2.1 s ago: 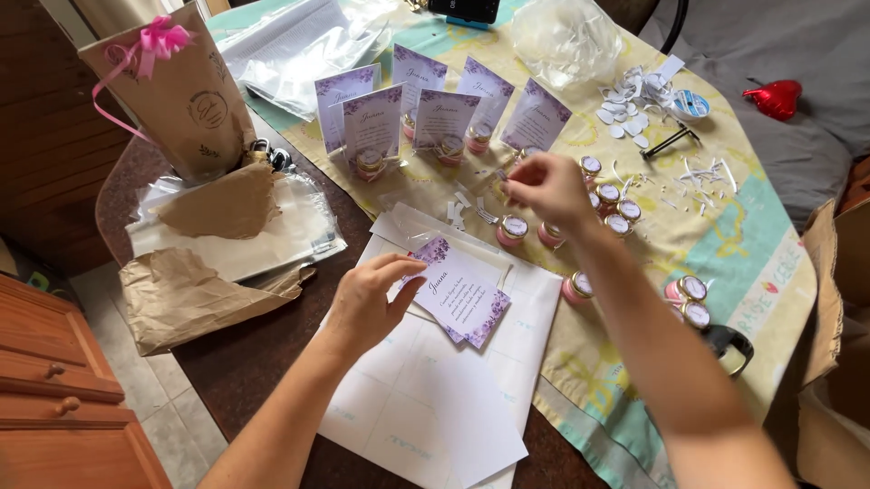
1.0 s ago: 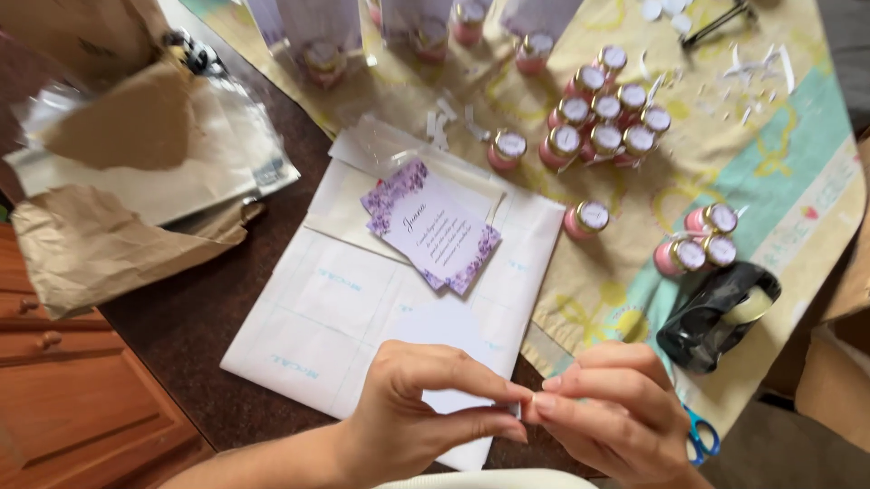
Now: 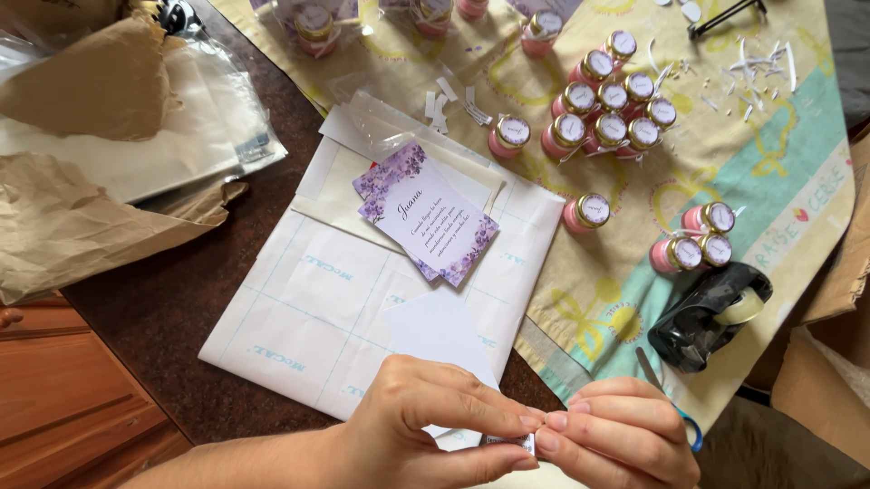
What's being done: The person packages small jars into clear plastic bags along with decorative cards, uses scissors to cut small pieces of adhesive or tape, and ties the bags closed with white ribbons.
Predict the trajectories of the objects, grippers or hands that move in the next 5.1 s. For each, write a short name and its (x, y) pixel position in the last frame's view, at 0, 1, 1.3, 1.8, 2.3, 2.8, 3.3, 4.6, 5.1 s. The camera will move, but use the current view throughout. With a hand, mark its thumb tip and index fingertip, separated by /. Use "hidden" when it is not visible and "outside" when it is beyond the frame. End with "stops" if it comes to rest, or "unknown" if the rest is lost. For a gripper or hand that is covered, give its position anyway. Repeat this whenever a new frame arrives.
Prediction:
small printed label: (519, 440) (525, 443) (524, 443) (525, 444) (526, 445) (526, 445) (527, 443) (509, 430) (428, 256)
left hand: (531, 462)/(538, 428) (531, 467)/(538, 432) (530, 466)/(537, 436) (530, 468)/(539, 435) (532, 470)/(539, 436) (532, 467)/(536, 439) (533, 466)/(541, 432) (522, 453)/(533, 422) (410, 269)/(418, 246)
right hand: (548, 439)/(541, 431) (548, 441)/(541, 432) (551, 443)/(542, 434) (551, 445)/(541, 435) (548, 447)/(543, 436) (547, 447)/(542, 437) (552, 445)/(544, 437) (524, 453)/(529, 433) (553, 235)/(582, 242)

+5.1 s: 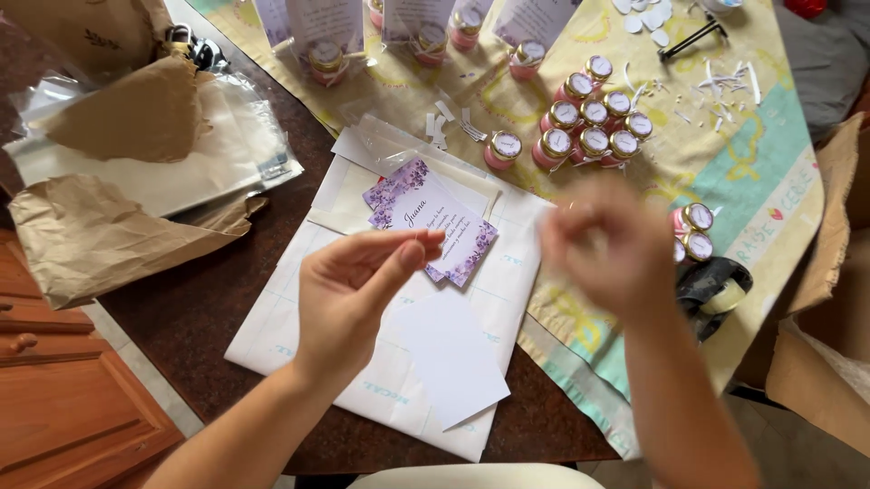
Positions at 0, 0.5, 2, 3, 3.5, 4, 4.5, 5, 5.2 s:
purple floral card: (449, 356) (449, 356) (454, 345) (456, 349) (455, 355) (530, 303) (498, 318) (510, 317) (510, 317)
small printed label: (435, 244) (419, 228) (477, 399) (473, 405) (475, 402) hidden hidden hidden hidden
left hand: (419, 256)/(426, 236) (413, 219)/(425, 201) (463, 449)/(460, 415) (464, 457)/(466, 406) (459, 456)/(475, 418) (450, 429)/(441, 406) (462, 446)/(472, 381) (238, 187)/(221, 162) (253, 173)/(238, 174)
right hand: (543, 229)/(568, 233) (481, 146)/(490, 151) (489, 391)/(499, 399) (496, 452)/(481, 397) (504, 399)/(508, 393) (515, 373)/(517, 382) (520, 366)/(535, 291) (547, 335)/(557, 298) (549, 334)/(556, 306)

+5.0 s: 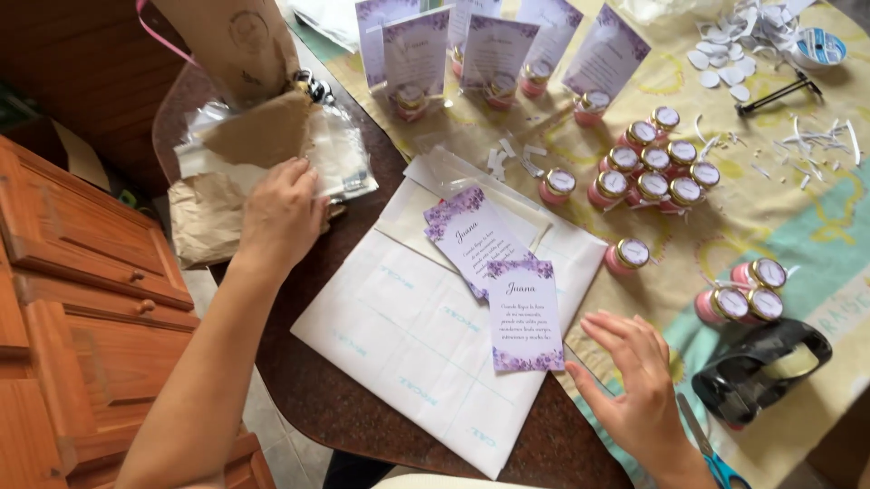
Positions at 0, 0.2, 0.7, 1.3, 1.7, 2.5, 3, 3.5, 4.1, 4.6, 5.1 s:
clear plastic bag: hidden hidden hidden (334, 164) (332, 164) (455, 169) (517, 333) (513, 351) (527, 379) (535, 374) (535, 364)
blue-handled scissors: (710, 455) (710, 455) (710, 455) (710, 455) (710, 455) (710, 455) (710, 455) (710, 455) (710, 455) (714, 466) (773, 478)
left hand: (323, 197)/(314, 176) (336, 187)/(325, 187) (324, 186)/(319, 178) (338, 201)/(329, 195) (337, 199)/(323, 180) (394, 221)/(383, 140) (510, 262)/(509, 258) (522, 306)/(513, 285) (521, 329)/(510, 325) (507, 324)/(515, 321) (514, 329)/(513, 326)
right hand: (573, 364)/(585, 327) (576, 364)/(584, 336) (475, 295)/(470, 279) (360, 142)/(343, 132) (333, 146)/(345, 152) (496, 153)/(474, 149) (557, 291)/(554, 256) (543, 323)/(551, 303) (553, 333)/(559, 295) outside/(744, 472) outside

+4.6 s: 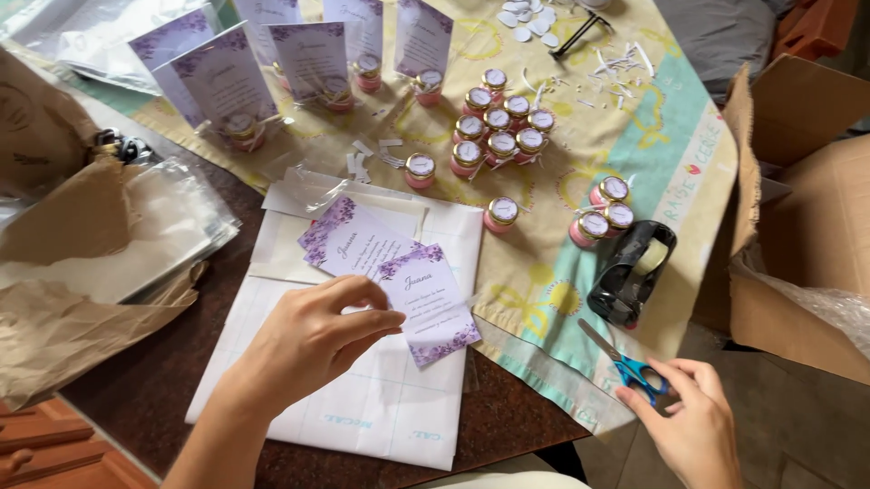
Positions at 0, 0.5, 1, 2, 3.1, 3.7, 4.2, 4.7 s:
clear plastic bag: (435, 364) (430, 355) (402, 344) (398, 352) (403, 325) (409, 318) (418, 339) (426, 319)
blue-handled scissors: (628, 367) (657, 365) (411, 305) (396, 344) (423, 311) (431, 319) (434, 316) (476, 232)
left hand: (393, 327)/(400, 322) (400, 330)/(399, 327) (401, 329)/(394, 324) (429, 319)/(402, 300) (374, 301)/(381, 297) (391, 326)/(386, 315) (398, 355)/(382, 362) (346, 325)/(385, 330)
right hand: (625, 393)/(648, 362) (682, 385)/(725, 341) (412, 318)/(425, 273) (404, 319)/(415, 296) (429, 293)/(425, 287) (434, 317)/(430, 309) (452, 310)/(458, 304) (513, 192)/(502, 175)

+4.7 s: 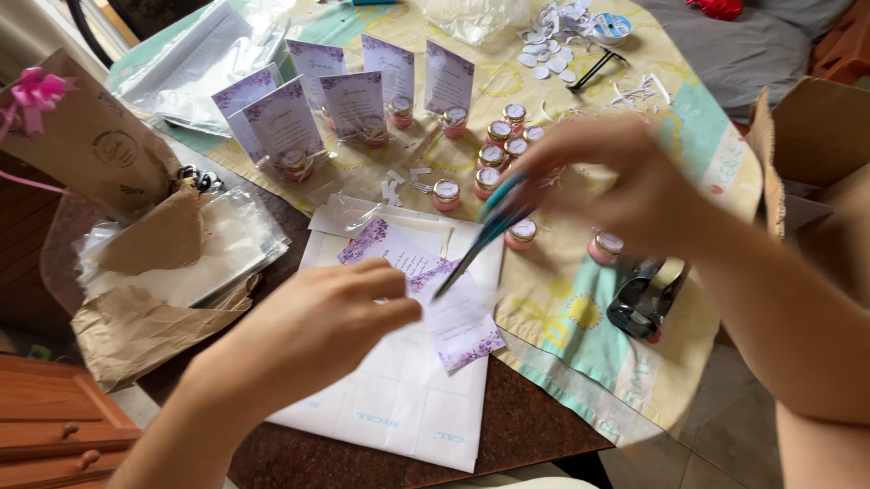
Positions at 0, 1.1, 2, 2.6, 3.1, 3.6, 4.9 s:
clear plastic bag: (449, 312) (370, 237) (383, 243) (381, 243) (384, 254) (392, 229) (419, 257)
blue-handled scissors: (487, 231) (571, 300) stops
small pink jar with gold lid: (521, 234) (516, 233) (498, 202) stops
small pink jar with gold lid: (605, 246) (605, 246) (601, 242) (582, 227) (559, 209) (353, 187) (421, 280)
left hand: (381, 317)/(414, 321) (339, 244)/(330, 260) (350, 247)/(336, 263) (348, 244)/(331, 266) (366, 243)/(356, 256) (383, 252)/(377, 265) (421, 224)/(414, 221)
right hand: (518, 198)/(507, 184) (525, 270)/(513, 223) (598, 253)/(630, 239) (594, 243)/(587, 210) (566, 227)/(570, 207) (380, 200)/(370, 167) (436, 295)/(416, 256)

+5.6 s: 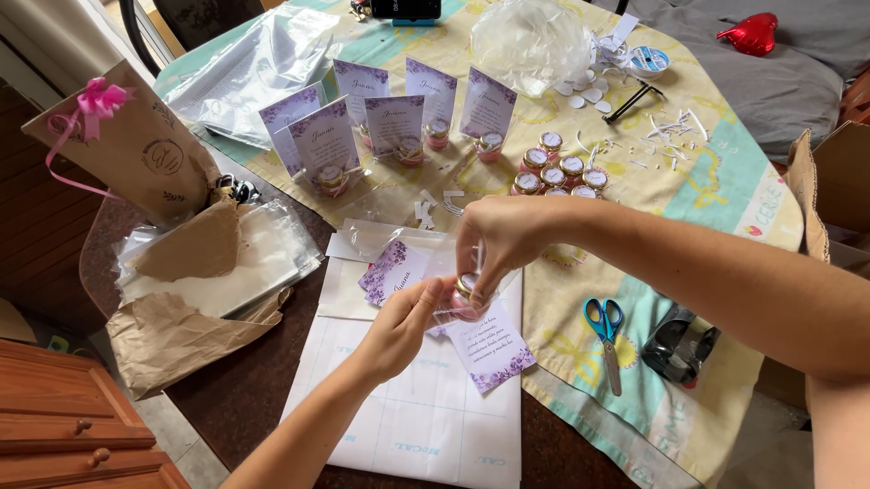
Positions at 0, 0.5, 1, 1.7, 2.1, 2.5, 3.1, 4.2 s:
clear plastic bag: (466, 283) (466, 305) (446, 344) (468, 368) (469, 368) (470, 369) (467, 358) (460, 349)
small pink jar with gold lid: (469, 295) (470, 312) (465, 328) (473, 356) (475, 355) (470, 372) (469, 360) (472, 343)
left hand: (442, 281)/(471, 285) (476, 353)/(472, 307) (474, 337)/(467, 319) (485, 368)/(483, 337) (475, 319)/(489, 339) (468, 318)/(485, 336) (455, 304)/(482, 321) (471, 362)/(471, 319)
right hand: (471, 306)/(468, 282) (475, 325)/(472, 302) (469, 306)/(466, 309) (485, 388)/(472, 344) (484, 352)/(478, 347) (487, 359)/(483, 366) (497, 324)/(492, 338) (492, 379)/(484, 377)

